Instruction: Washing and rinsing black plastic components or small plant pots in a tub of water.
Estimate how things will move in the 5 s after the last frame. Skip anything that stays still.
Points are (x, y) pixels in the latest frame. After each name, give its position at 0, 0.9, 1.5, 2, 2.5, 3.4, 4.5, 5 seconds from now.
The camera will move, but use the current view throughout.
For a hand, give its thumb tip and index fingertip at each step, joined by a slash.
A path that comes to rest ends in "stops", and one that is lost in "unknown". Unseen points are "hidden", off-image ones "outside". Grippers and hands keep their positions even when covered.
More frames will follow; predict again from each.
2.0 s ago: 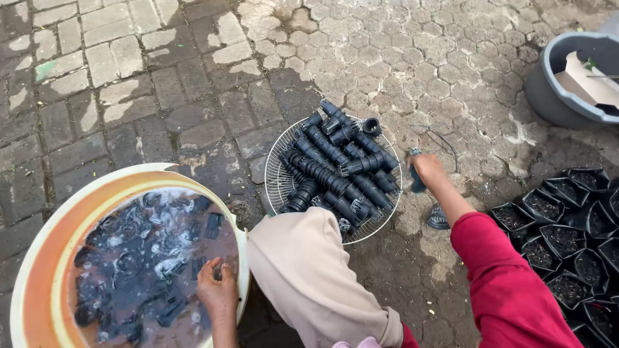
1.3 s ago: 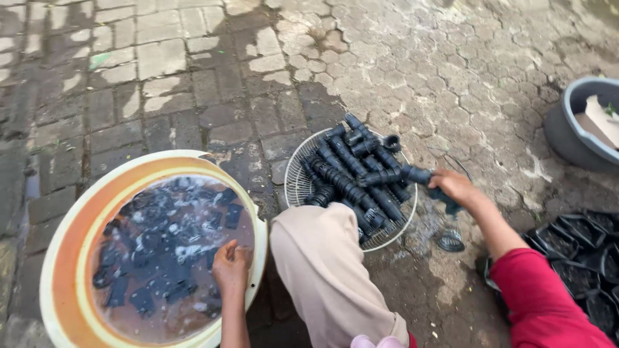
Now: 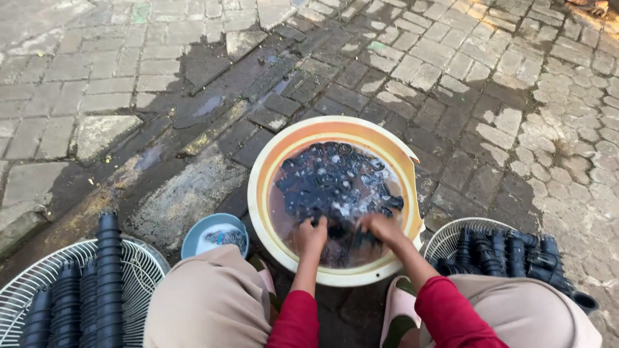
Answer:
short stack of black net pots: hidden hidden (329, 236) (339, 240) (330, 226) (357, 229) (360, 216) (348, 229)
dark green scouring pad: hidden hidden hidden hidden (356, 210) hidden (400, 206) (364, 216)
left hand: (327, 218)/(319, 221) (334, 216)/(338, 222) (324, 216)/(330, 222) (343, 233)/(335, 234) (314, 219)/(323, 226) (353, 217)/(353, 228) (364, 228)/(355, 208) (355, 239)/(352, 219)
right hand: (364, 224)/(361, 228) (340, 216)/(336, 208) (344, 199)/(341, 216) (343, 215)/(339, 229) (363, 190)/(357, 199) (380, 202)/(369, 209) (415, 196)/(407, 187) (363, 199)/(355, 203)

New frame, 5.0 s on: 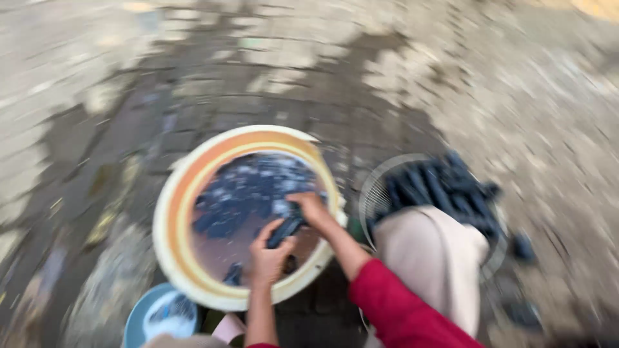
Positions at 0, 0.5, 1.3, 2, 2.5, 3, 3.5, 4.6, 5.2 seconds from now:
short stack of black net pots: (284, 231) (271, 221) (296, 225) (295, 225) (288, 241) (287, 242) (281, 241) (291, 234) (294, 233)
dark green scouring pad: (298, 212) (281, 197) (309, 209) (317, 219) (313, 224) (310, 229) (306, 234) (303, 220) (308, 225)
left hand: (291, 239)/(283, 221) (256, 218)/(267, 219) (292, 223)/(291, 226) (284, 226)/(287, 229) (275, 229)/(287, 232) (282, 230)/(289, 232) (271, 231)/(277, 235) (279, 224)/(279, 229) (282, 224)/(285, 227)
right hand: (291, 196)/(286, 203) (275, 199)/(271, 187) (318, 191)/(322, 184) (311, 200)/(310, 208) (282, 223)/(286, 220) (280, 226)/(285, 221) (296, 215)/(298, 223) (296, 203)/(293, 209) (302, 207)/(302, 218)

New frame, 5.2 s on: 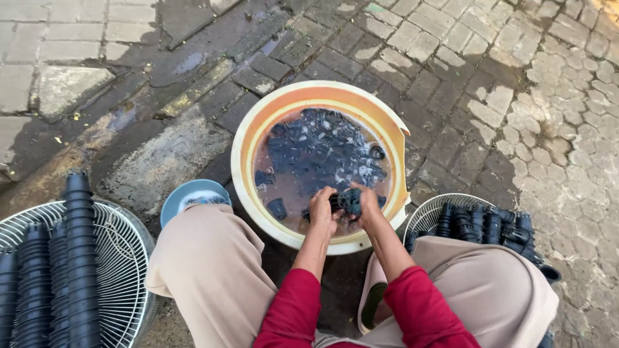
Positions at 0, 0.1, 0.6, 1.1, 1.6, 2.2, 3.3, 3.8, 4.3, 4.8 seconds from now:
short stack of black net pots: (338, 202) (337, 200) (336, 201) (336, 200) (338, 207) (309, 199) (340, 204) (334, 199) (330, 178) hidden
longer stack of black net pots: (546, 249) (546, 249) (546, 249) (546, 249) (546, 249) (546, 249) (546, 249) (546, 249) (546, 249) (530, 289)
dark green scouring pad: (352, 201) (357, 197) (372, 194) (360, 202) (348, 209) (337, 221) (349, 214) (398, 187) (469, 149) (533, 316)
left hand: (333, 188)/(334, 192) (329, 187)/(331, 190) (328, 189)/(327, 193) (329, 189)/(329, 192) (332, 191)/(333, 193) (303, 184)/(304, 181) (332, 185)/(333, 186) (336, 184)/(330, 187) (354, 220)/(344, 197) (348, 222)/(342, 209)
right hand: (354, 182)/(349, 192) (369, 178)/(358, 184) (381, 175)/(377, 178) (343, 183)/(345, 184) (346, 182)/(346, 188) (331, 214)/(326, 211) (342, 195)/(343, 199) (338, 199)/(338, 204) (478, 123)/(463, 141) (548, 297)/(537, 299)

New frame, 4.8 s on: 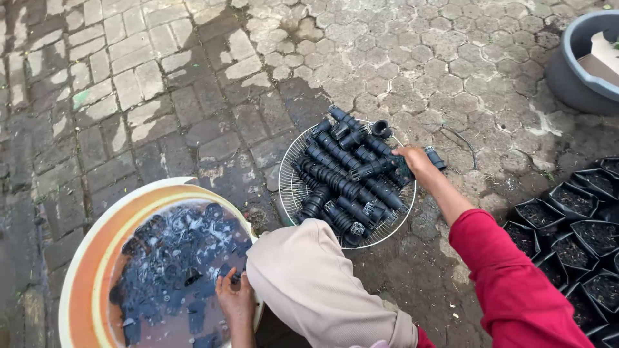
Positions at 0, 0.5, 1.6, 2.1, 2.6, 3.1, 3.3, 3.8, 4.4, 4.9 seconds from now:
longer stack of black net pots: (375, 168) (322, 140) hidden (197, 305) (200, 292) (192, 318) (189, 309) (197, 322) (201, 315) (188, 341)
dark green scouring pad: (402, 171) (347, 138) hidden hidden (194, 261) (205, 260) (210, 260) (197, 257) (206, 261) (194, 240)
left hand: (246, 275)/(234, 271) (241, 271)/(234, 265) (224, 301)/(212, 309) (188, 289)/(207, 276) (191, 282)/(203, 271) (216, 294)/(199, 300) (212, 298)/(201, 306) (181, 316)/(201, 306) (204, 313)/(207, 297) (191, 313)/(202, 298)
right hand: (394, 150)/(393, 158) (340, 116)/(338, 124) (260, 277)/(255, 269) (179, 275)/(180, 277) (181, 254)/(181, 260) (185, 291)/(186, 283) (187, 249)/(187, 256) (180, 250)/(182, 260) (189, 242)/(192, 253) (179, 224)/(172, 228)

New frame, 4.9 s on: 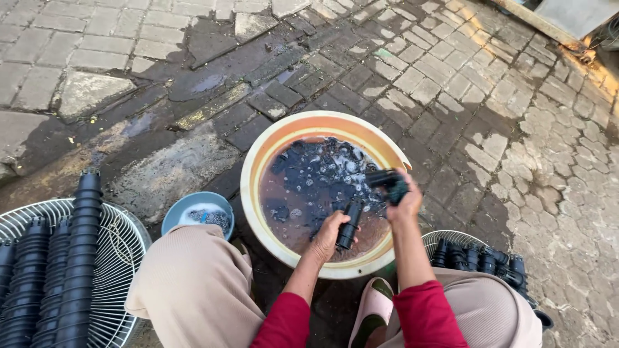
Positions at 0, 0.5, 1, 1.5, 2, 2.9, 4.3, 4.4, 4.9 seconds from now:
longer stack of black net pots: (347, 226) (357, 214) (357, 221) (364, 238) (322, 217) (357, 221) (348, 232) (354, 239) (329, 203)
dark green scouring pad: (397, 191) (374, 201) (367, 216) (381, 215) (356, 230) hidden (362, 220) (356, 222) (348, 217)
left hand: (348, 216)/(354, 218) (362, 225)/(349, 207) (362, 233)/(353, 217) (366, 228)/(371, 234) (329, 233)/(312, 217) (356, 237)/(351, 204) (350, 219)/(355, 229) (360, 228)/(361, 236) (347, 204)/(324, 200)
right hand: (409, 176)/(398, 171) (382, 186)/(376, 183) (367, 200)/(361, 209) (381, 195)/(376, 208) (358, 214)/(364, 219) (356, 203)/(356, 200) (362, 199)/(360, 215) (359, 204)/(363, 216) (359, 198)/(352, 207)

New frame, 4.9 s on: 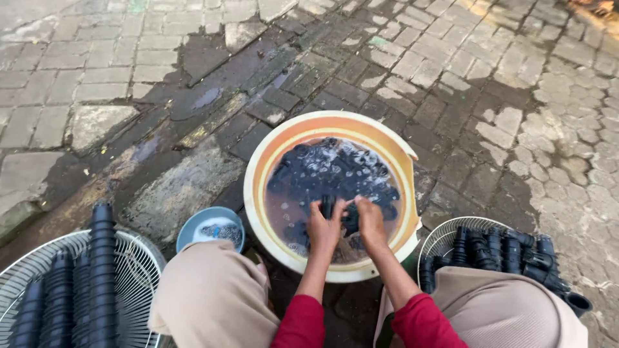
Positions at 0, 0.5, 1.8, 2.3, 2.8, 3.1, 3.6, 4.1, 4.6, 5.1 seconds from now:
longer stack of black net pots: (328, 207) hidden hidden (349, 224) (364, 210) (353, 215) (352, 219) (345, 216) (345, 221) (345, 224)
dark green scouring pad: (351, 218) hidden hidden hidden (380, 222) (367, 217) (368, 209) (377, 209) (358, 224) hidden
left hand: (346, 206)/(324, 204) (331, 247)/(318, 229) (325, 207)/(339, 213) (355, 229)/(336, 210) (366, 233)/(351, 213) (328, 204)/(341, 208) (342, 207)/(341, 215) (331, 207)/(339, 212) (335, 209)/(341, 216) (335, 214)/(340, 222)
right hand: (359, 198)/(354, 208) (341, 235)/(341, 224) (345, 206)/(344, 198) (350, 215)/(350, 213) (377, 202)/(374, 207) (370, 202)/(365, 202) (367, 194)/(365, 188) (381, 197)/(369, 200) (363, 199)/(351, 211) (353, 208)/(352, 214)

